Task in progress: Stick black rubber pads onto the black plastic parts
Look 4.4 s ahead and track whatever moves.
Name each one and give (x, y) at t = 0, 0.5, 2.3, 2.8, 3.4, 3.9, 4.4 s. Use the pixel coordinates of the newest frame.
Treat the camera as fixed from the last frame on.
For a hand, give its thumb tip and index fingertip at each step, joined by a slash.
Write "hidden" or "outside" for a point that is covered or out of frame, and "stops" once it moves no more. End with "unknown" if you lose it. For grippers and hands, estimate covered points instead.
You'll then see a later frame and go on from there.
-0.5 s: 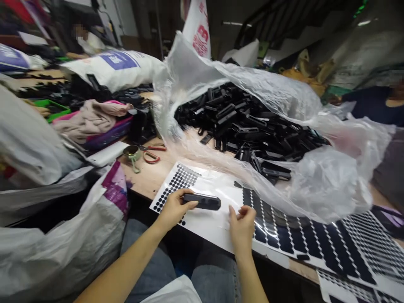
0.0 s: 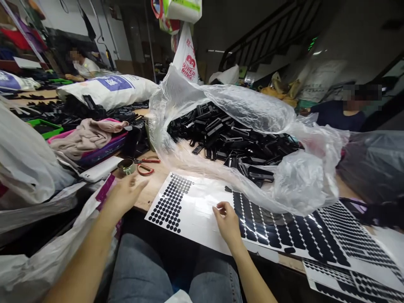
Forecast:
black plastic part: hidden hidden hidden hidden (181, 188) (181, 191) (172, 201)
clear plastic bag of black parts: (237, 139) (237, 139) (227, 127) (224, 128) (221, 130) stops
left hand: (146, 179)/(138, 176) (173, 183)/(172, 188) unknown
right hand: (215, 206)/(217, 207) (189, 255)/(191, 226) (234, 156)/(234, 158) unknown

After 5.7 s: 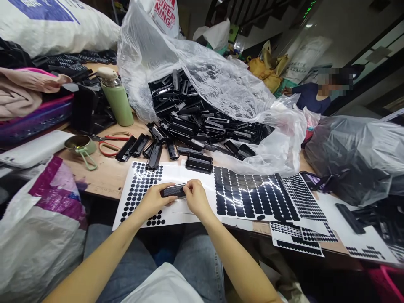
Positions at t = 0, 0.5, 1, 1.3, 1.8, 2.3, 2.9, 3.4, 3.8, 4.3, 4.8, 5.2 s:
black plastic part: (175, 191) (186, 192) (187, 194) (187, 193) (188, 194) (188, 194) (188, 194) (161, 165) (141, 145) (164, 165) (187, 180) (187, 181)
black plastic part: (155, 155) (155, 155) (155, 155) (155, 155) (155, 155) (155, 155) (155, 155) (155, 155) (157, 152) (173, 181) (188, 200) (187, 200)
left hand: (178, 196)/(176, 185) (183, 197)/(182, 185) (185, 199)/(183, 186) stops
right hand: (186, 186)/(186, 189) (203, 169)/(203, 167) (211, 171)/(212, 171) (214, 170)/(212, 171) (206, 192)/(207, 197) (206, 192)/(207, 197) (206, 192)/(206, 197) (205, 183)/(207, 184) (162, 165)/(162, 164) (196, 170)/(194, 173) (199, 197)/(198, 200) (198, 195)/(197, 197)

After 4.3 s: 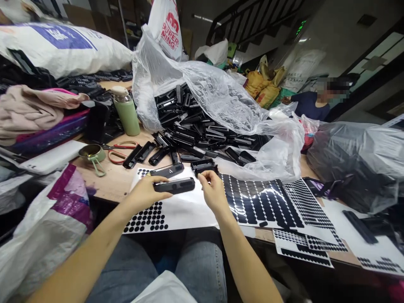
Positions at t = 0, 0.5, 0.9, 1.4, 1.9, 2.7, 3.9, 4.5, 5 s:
black plastic part: (167, 171) (189, 185) (189, 186) (189, 185) (188, 184) (190, 185) outside hidden hidden
black plastic part: (175, 186) (189, 205) (188, 205) (193, 204) (191, 203) (191, 203) outside hidden hidden
left hand: (171, 193)/(169, 181) (190, 209)/(189, 198) (191, 210)/(190, 199) (191, 210)/(189, 198) (191, 207)/(188, 196) (191, 208)/(189, 196) outside (132, 161)/(134, 161) (126, 160)/(128, 162)
right hand: (197, 175)/(195, 178) (200, 202)/(199, 205) (199, 200)/(199, 202) (212, 174)/(215, 172) (216, 175)/(214, 176) (208, 202)/(210, 206) (200, 199)/(205, 197) (175, 186)/(175, 188) (167, 175)/(165, 176)

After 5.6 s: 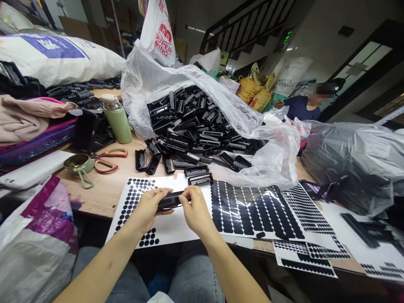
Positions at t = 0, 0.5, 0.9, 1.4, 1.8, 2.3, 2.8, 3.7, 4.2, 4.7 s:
black plastic part: (170, 200) (177, 200) (184, 209) (184, 206) (184, 208) (185, 208) (180, 209) (180, 209) (180, 209) hidden
left hand: (169, 191)/(172, 190) (176, 192)/(179, 191) (184, 205)/(183, 200) (185, 210)/(183, 200) (184, 213)/(183, 201) (184, 215)/(183, 201) (184, 216)/(184, 203) (183, 216)/(184, 203) (175, 214)/(176, 200) unknown
right hand: (183, 196)/(182, 200) (191, 193)/(190, 193) (209, 175)/(209, 173) (210, 177)/(209, 176) (208, 178)/(209, 178) (210, 179)/(209, 178) (187, 207)/(186, 211) (187, 208)/(184, 212) (187, 205)/(196, 204) (193, 209)/(195, 208)

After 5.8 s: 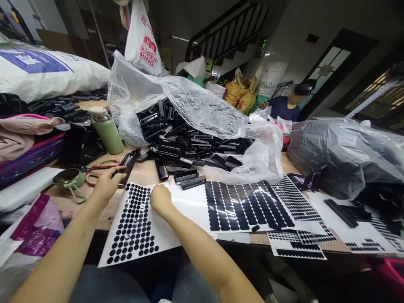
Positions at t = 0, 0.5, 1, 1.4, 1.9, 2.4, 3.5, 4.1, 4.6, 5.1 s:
black plastic part: (124, 163) (163, 186) (182, 195) (179, 196) (180, 204) (167, 202) (177, 206) (177, 213) (177, 215) (179, 216)
black plastic part: (129, 167) (163, 201) (198, 234) (198, 234) (198, 234) (198, 234) (198, 234) hidden hidden hidden
left hand: (124, 172)/(125, 168) (155, 185)/(160, 187) (178, 187)/(179, 195) (175, 189)/(179, 190) (176, 195)/(180, 198) (157, 195)/(162, 196) (164, 200)/(170, 198) (171, 205)/(179, 203) stops
right hand: (152, 195)/(152, 194) (183, 189)/(182, 193) (192, 190)/(192, 193) (190, 191)/(190, 195) (191, 199)/(191, 201) (198, 202)/(200, 195) (208, 191)/(207, 193) (184, 211)/(183, 216) stops

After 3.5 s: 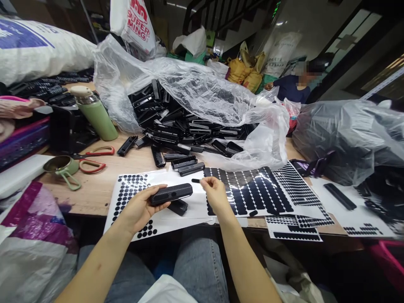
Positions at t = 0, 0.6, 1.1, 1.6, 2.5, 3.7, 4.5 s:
black plastic part: (172, 194) (171, 201) (171, 203) (173, 203) (110, 194) (121, 188) (133, 186)
black plastic part: (176, 205) hidden hidden hidden (163, 207) (117, 200) (130, 198)
left hand: (158, 188)/(164, 185) (164, 193)/(173, 190) (165, 194)/(172, 192) (165, 195)/(173, 193) (91, 186)/(101, 187) (110, 194)/(109, 194) (125, 192)/(124, 192)
right hand: (204, 178)/(203, 181) (178, 198)/(177, 203) (177, 200)/(176, 205) (178, 200)/(177, 204) (165, 217)/(172, 205) (133, 190)/(133, 194) (149, 190)/(148, 195)

